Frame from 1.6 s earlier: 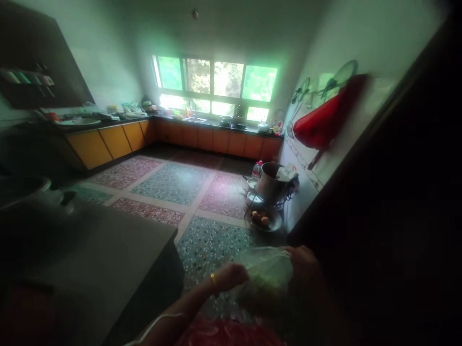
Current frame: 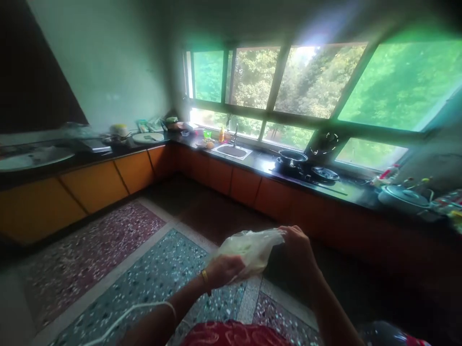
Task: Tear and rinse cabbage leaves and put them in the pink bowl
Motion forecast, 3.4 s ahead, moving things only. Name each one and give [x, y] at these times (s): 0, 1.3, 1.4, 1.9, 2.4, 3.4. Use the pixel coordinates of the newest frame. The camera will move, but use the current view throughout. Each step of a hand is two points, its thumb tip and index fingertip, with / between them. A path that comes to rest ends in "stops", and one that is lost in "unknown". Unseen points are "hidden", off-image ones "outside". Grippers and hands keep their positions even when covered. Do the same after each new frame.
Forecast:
clear plastic bag: [249, 252] [244, 133] [246, 132] [251, 134] stops
napa cabbage head: hidden [245, 144] [248, 144] [252, 148] [251, 151] [249, 152]
right hand: [281, 232]/[276, 234] [253, 133]/[252, 135] [254, 136]/[253, 136] [255, 147]/[255, 148] [254, 150]/[254, 151] [250, 149]/[254, 152]

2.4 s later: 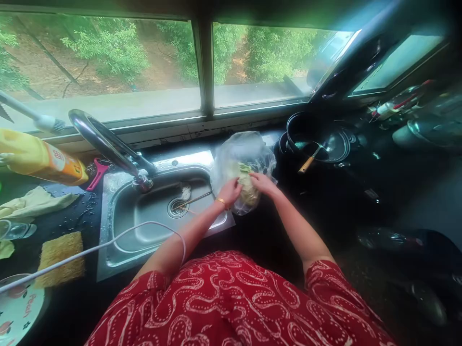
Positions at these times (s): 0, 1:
napa cabbage head: [245, 187] [236, 187]
left hand: [240, 186]/[239, 180] [233, 181]/[228, 183]
right hand: [250, 178]/[244, 176] [237, 182]/[241, 175]

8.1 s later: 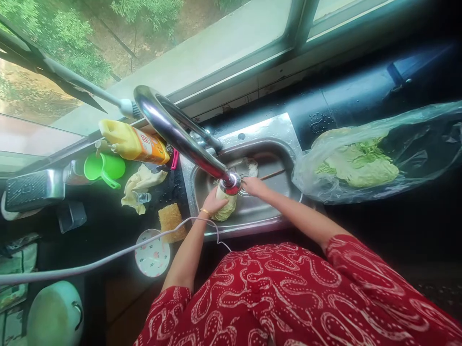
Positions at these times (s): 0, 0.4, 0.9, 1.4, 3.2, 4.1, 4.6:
napa cabbage head: [224, 202] [225, 200] [232, 201] [243, 196] [282, 224] [263, 207] [263, 192]
cleaver with black handle: hidden [262, 146] [272, 131] stops
left hand: [227, 200]/[222, 186] [226, 206]/[216, 188] [232, 211]/[219, 188] [246, 214]/[232, 188] [266, 249]/[247, 206] [246, 212]/[242, 198] [212, 197]/[201, 190]

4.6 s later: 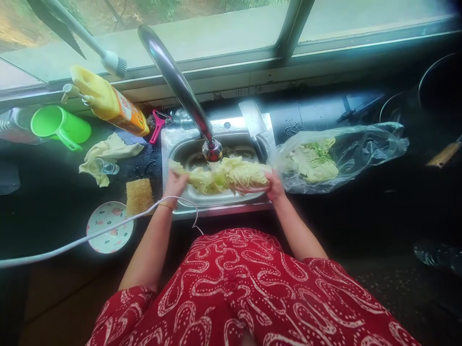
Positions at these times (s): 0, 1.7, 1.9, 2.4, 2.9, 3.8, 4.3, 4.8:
napa cabbage head: [238, 176] [198, 182] [201, 184] [205, 187] [197, 175] [183, 185] [157, 199] [166, 193]
outer cabbage leaves: hidden hidden hidden [229, 180] [232, 173] [214, 182] stops
left hand: [190, 173]/[179, 165] [188, 180]/[179, 174] [194, 181]/[182, 173] [196, 174]/[208, 173] [188, 167]/[201, 164] [169, 183]/[186, 176] [137, 199]/[156, 187] [148, 190]/[164, 181]
right hand: [263, 174]/[260, 167] [198, 192]/[204, 175] [210, 177]/[209, 174] [229, 167]/[227, 172] [238, 164]/[229, 167] unknown

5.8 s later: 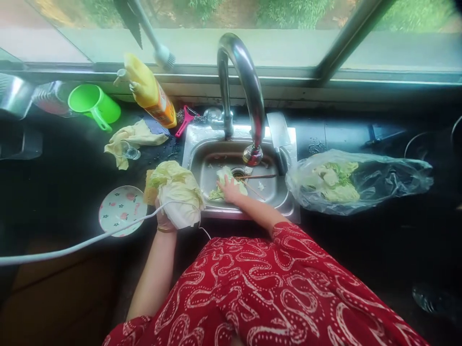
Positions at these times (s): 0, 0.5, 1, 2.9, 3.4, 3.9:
napa cabbage head: [177, 193] [181, 191] [211, 186] [218, 170] [252, 176] [246, 180]
outer cabbage leaves: [225, 185] [260, 182] [341, 179] [338, 176] stops
left hand: [157, 191]/[177, 181] [165, 187]/[182, 178] [191, 175]/[205, 171] [213, 171]/[221, 170] unknown
right hand: [224, 199]/[218, 182] [265, 173]/[266, 171] [354, 167]/[360, 164] [232, 154]/[229, 153] [248, 166]/[235, 175] [248, 172]/[243, 179]

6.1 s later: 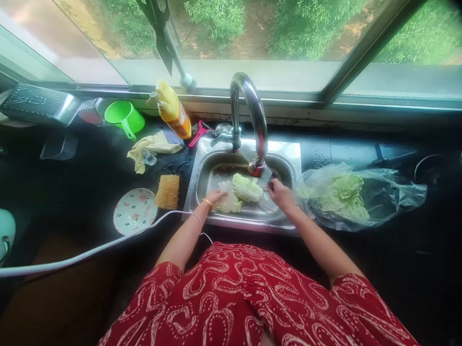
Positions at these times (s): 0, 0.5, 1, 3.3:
cleaver with black handle: [258, 166] [220, 190] [228, 182] [292, 154]
torn pale cabbage piece: [229, 200] hidden hidden [254, 190]
right hand: [269, 185]/[270, 184] [240, 203]/[238, 202] [250, 190]/[246, 189] [252, 167]/[255, 174]

